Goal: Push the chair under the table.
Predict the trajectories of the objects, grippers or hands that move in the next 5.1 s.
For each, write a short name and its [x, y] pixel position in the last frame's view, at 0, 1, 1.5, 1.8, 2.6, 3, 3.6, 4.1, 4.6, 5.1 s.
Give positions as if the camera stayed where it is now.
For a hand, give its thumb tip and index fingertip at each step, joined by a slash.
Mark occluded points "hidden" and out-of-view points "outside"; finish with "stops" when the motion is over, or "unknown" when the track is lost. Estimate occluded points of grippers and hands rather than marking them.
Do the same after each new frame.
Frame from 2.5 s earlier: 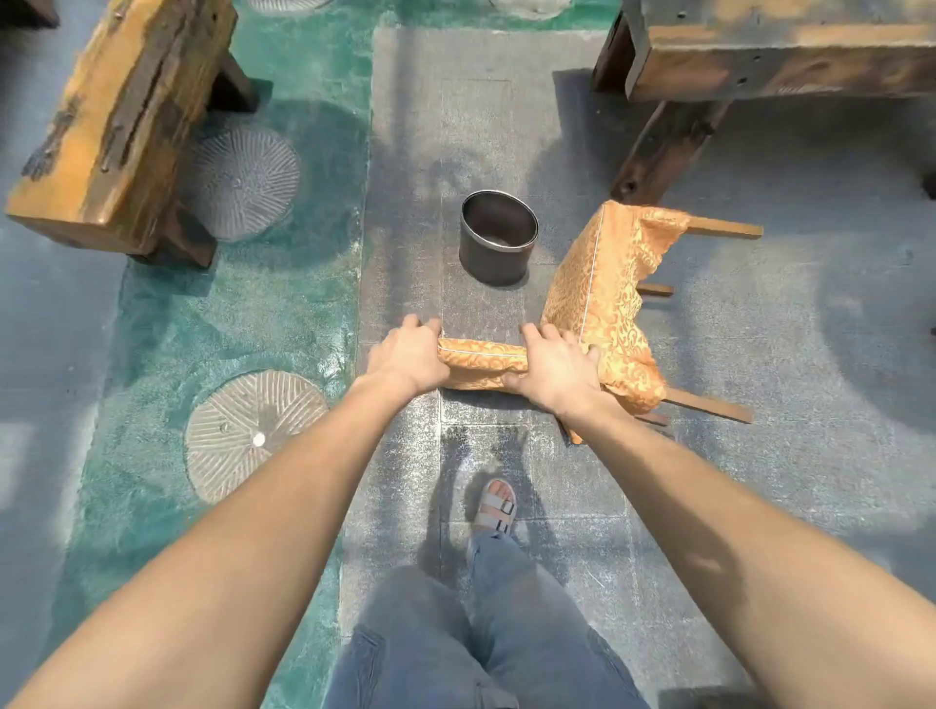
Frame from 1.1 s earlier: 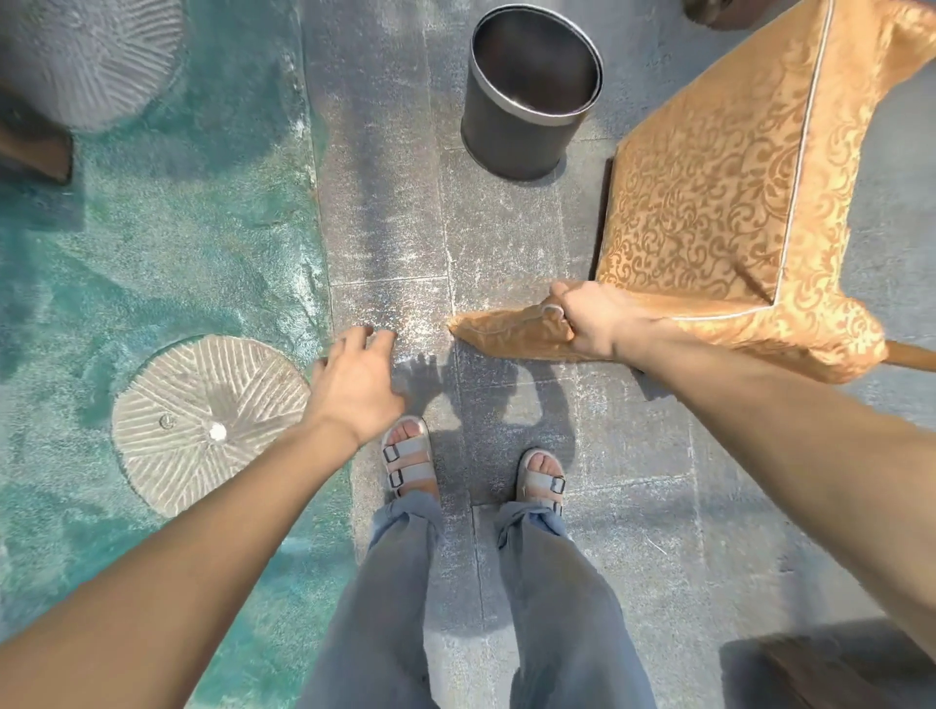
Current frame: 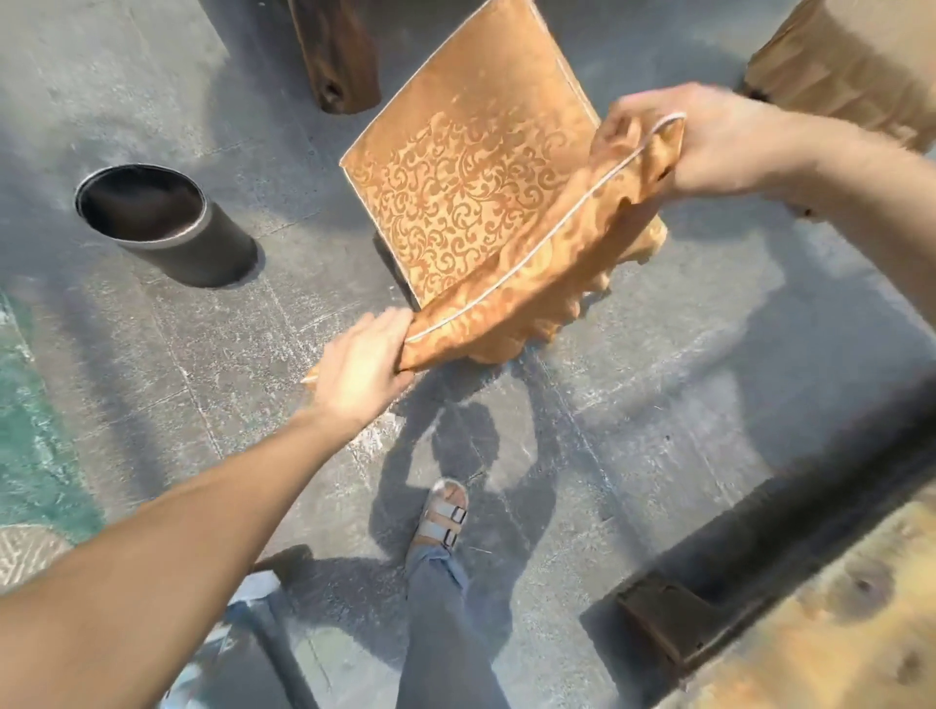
chair with orange cover: [497, 219] [643, 104] [703, 81] [724, 59] outside outside outside outside outside outside
left hand: [410, 375]/[405, 334] [622, 218]/[624, 169] [706, 179]/[712, 137] [700, 180]/[702, 145] [663, 17]/outside outside outside outside outside outside
right hand: [633, 219]/[598, 157] [788, 134]/[785, 103] [850, 136]/[837, 109] [840, 127]/[820, 100] outside outside outside outside outside outside

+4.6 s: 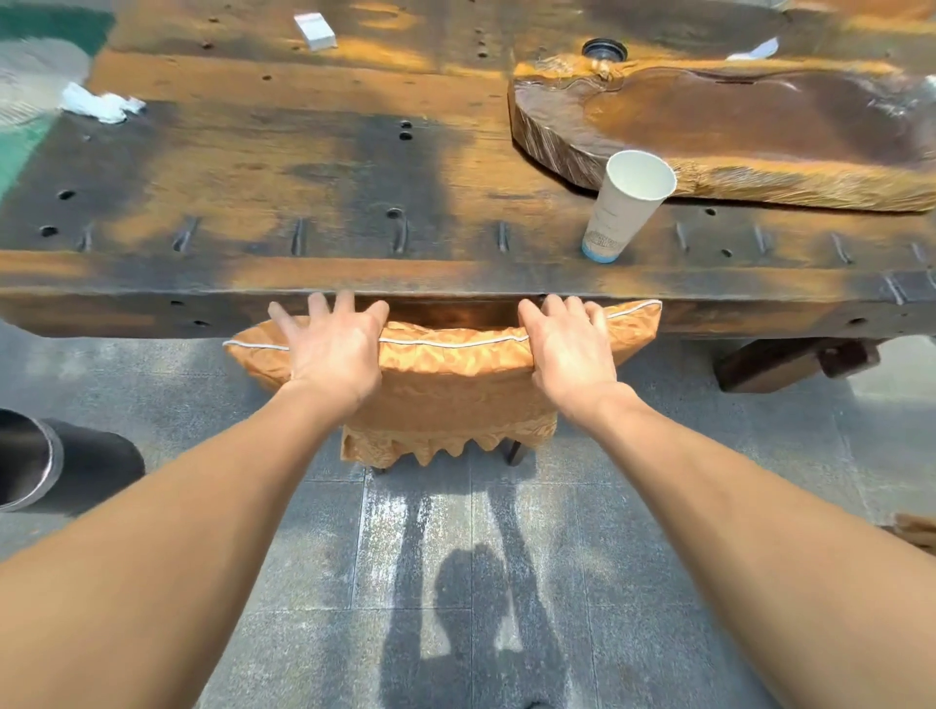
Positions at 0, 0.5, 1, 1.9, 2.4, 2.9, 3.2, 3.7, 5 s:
chair with orange cover: [446, 377] [431, 364] [449, 366] [465, 369] stops
chair with orange cover: [916, 532] [916, 532] [916, 532] [916, 532] [916, 532] outside outside outside outside
left hand: [346, 362]/[371, 331] [327, 332]/[355, 299] [423, 409]/[397, 296] unknown
right hand: [550, 363]/[531, 326] [527, 338]/[512, 301] [566, 419]/[554, 328] unknown

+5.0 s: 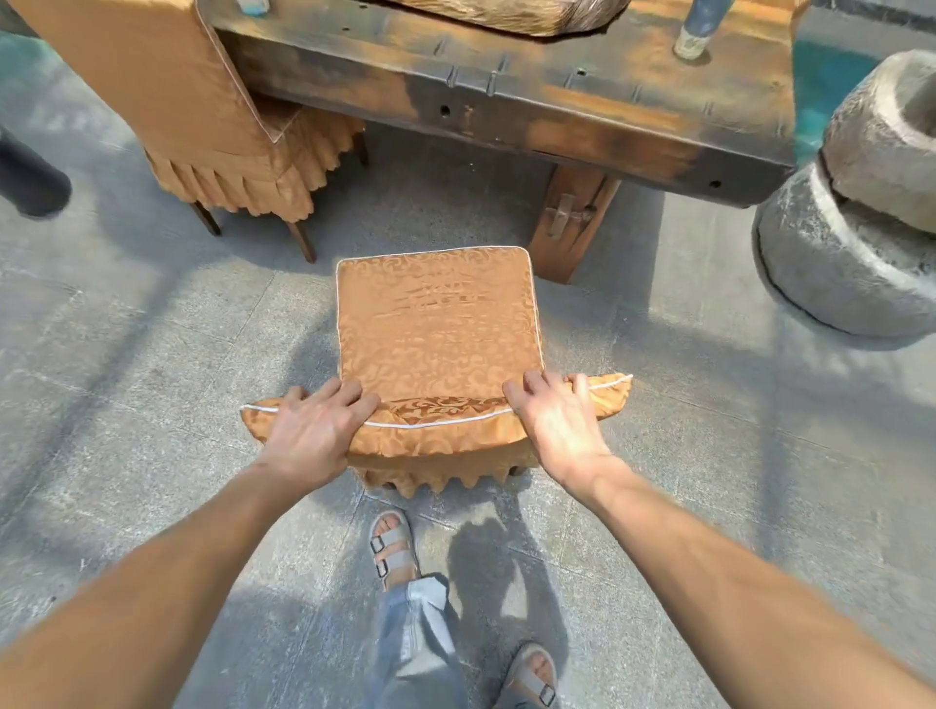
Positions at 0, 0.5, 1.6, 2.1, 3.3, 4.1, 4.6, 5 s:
chair with orange cover: [439, 373] [375, 210] [379, 45] [377, 38] outside hidden hidden hidden
left hand: [338, 460]/[364, 417] [317, 288]/[328, 250] [316, 57]/[345, 52] [328, 73]/[347, 55] outside outside outside outside
right hand: [550, 434]/[516, 397] [490, 298]/[460, 264] [470, 100]/[450, 70] [460, 109]/[441, 69] outside outside outside outside

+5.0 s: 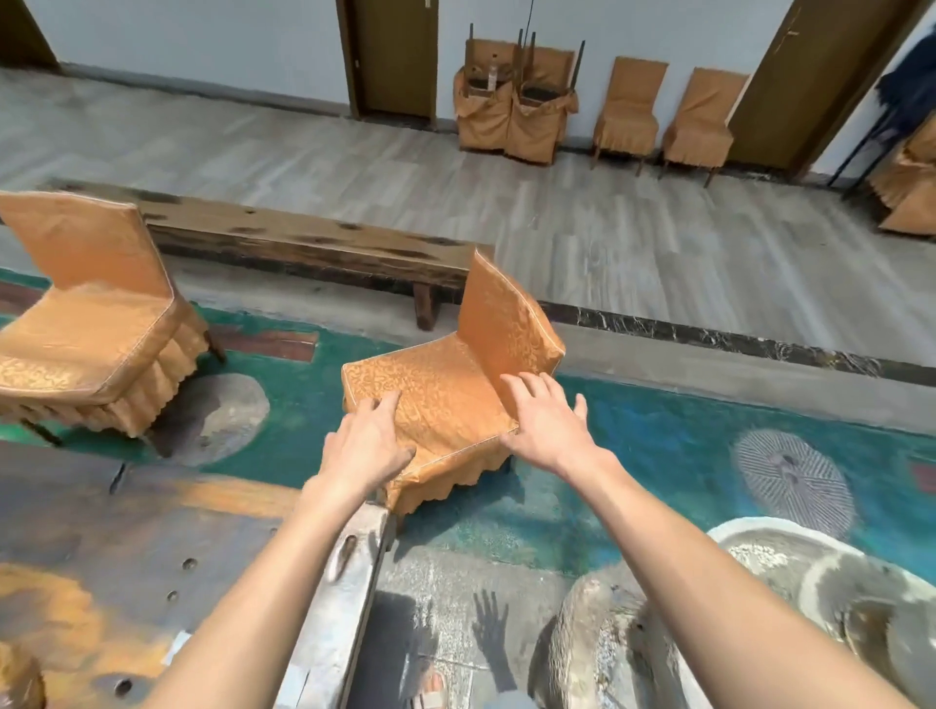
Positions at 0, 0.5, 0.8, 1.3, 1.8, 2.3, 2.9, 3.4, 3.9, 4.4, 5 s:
chair with orange cover: [453, 387] [453, 387] [453, 387] [453, 387] [460, 375] [467, 370] [438, 361] [381, 365] [286, 381] [223, 402] [175, 421]
left hand: [411, 448]/[398, 389] [485, 345]/[467, 309] [531, 317]/[511, 293] [543, 300]/[518, 286] [554, 306]/[509, 337] [544, 332]/[527, 335] [510, 320]/[491, 313] [451, 337]/[432, 336] [337, 349]/[312, 349] [288, 356]/[257, 365] [224, 364]/[205, 374]
right hand: [496, 432]/[505, 370] [562, 327]/[550, 285] [591, 286]/[566, 256] [581, 260]/[550, 239] [543, 247]/[509, 244] [511, 259]/[489, 275] [469, 260]/[464, 275] [403, 266]/[400, 277] [303, 280]/[296, 291] [208, 298]/[204, 308] [102, 339]/[100, 350]

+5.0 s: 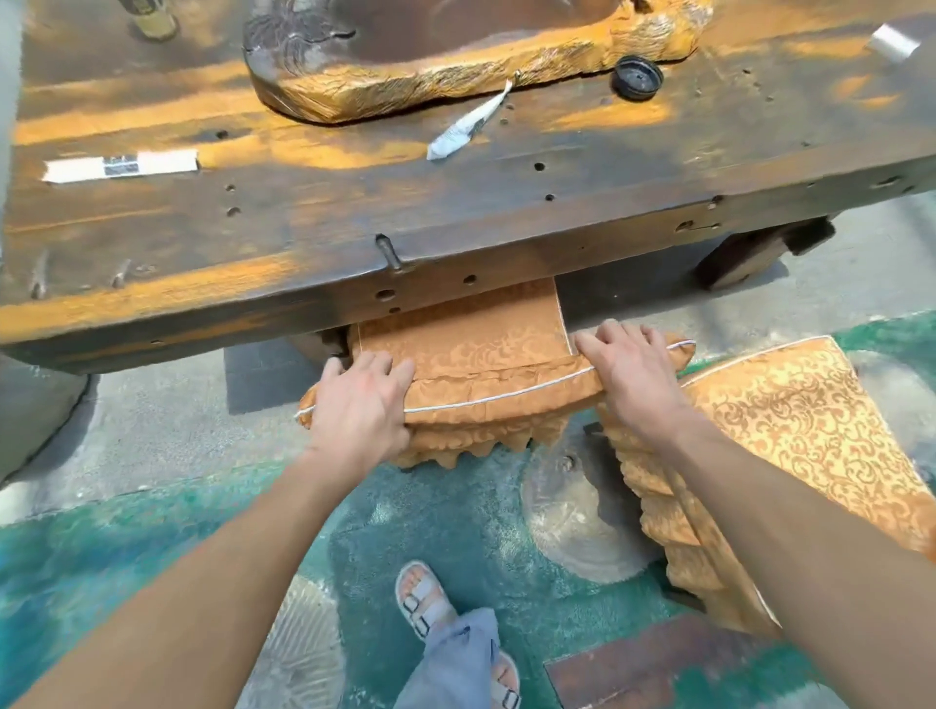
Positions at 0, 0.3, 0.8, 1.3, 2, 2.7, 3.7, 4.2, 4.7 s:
chair with orange cover: [475, 377] [486, 346] [466, 329] [468, 322] [476, 330] stops
chair with orange cover: [804, 460] [804, 460] [804, 460] [804, 460] [804, 460] [804, 460] [845, 511] [857, 449] [782, 341]
left hand: [389, 439]/[389, 398] [407, 374]/[405, 338] [401, 334]/[390, 288] [464, 338]/[414, 284] [677, 410]/[643, 316] outside outside outside [905, 392]/[909, 359]
right hand: [621, 381]/[589, 357] [629, 302]/[590, 283] [600, 275]/[562, 253] [584, 306]/[560, 240] [835, 412]/[847, 318] outside outside outside outside

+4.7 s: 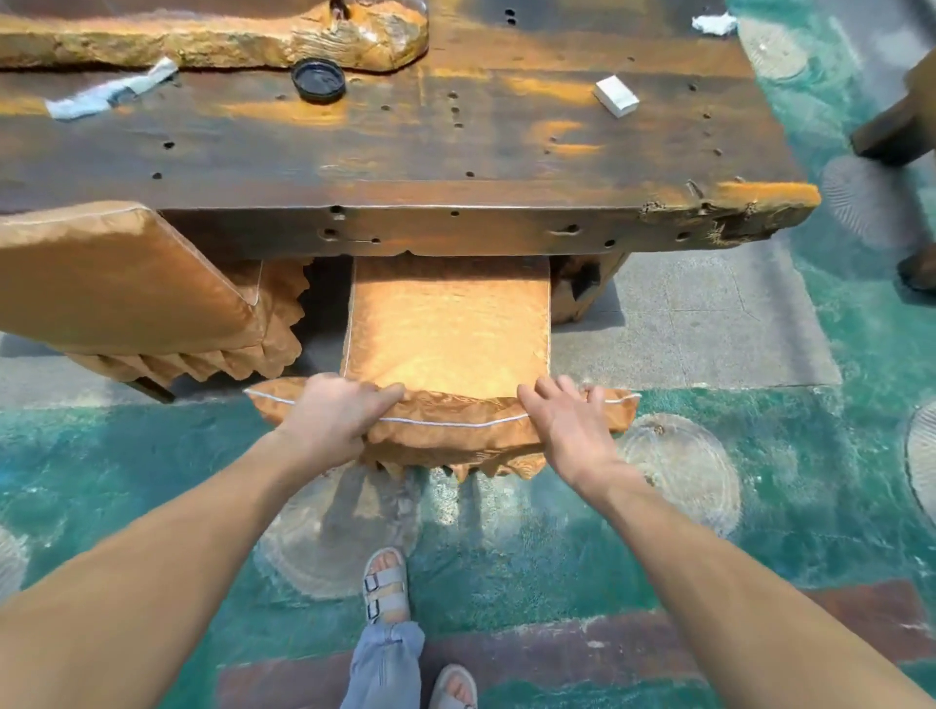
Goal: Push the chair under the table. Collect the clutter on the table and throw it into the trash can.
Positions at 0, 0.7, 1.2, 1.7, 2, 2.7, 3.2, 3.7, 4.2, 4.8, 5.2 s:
chair with orange cover: [446, 373] [451, 264] [454, 261] [458, 271] [472, 263] [417, 234] stops
black plastic cup lid: [319, 80] [319, 80] [319, 80] [319, 80] [319, 80] [319, 80] [319, 80] [325, 96] [273, 85] [58, 79] outside
left hand: [354, 427]/[390, 396] [383, 252]/[394, 226] [392, 242]/[410, 225] [418, 268]/[406, 227] [428, 259]/[418, 218] [245, 128]/[211, 102] [166, 48]/[155, 47] [172, 63]/[167, 81] [154, 83]/[154, 83] outside/[62, 53] outside
right hand: [564, 432]/[529, 401] [540, 250]/[521, 222] [554, 250]/[519, 222] [535, 269]/[524, 209] [556, 270]/[538, 207] [376, 163]/[377, 160] [338, 75]/[352, 100] [337, 109]/[349, 130] [299, 102]/[295, 107] [101, 92]/[96, 102] outside

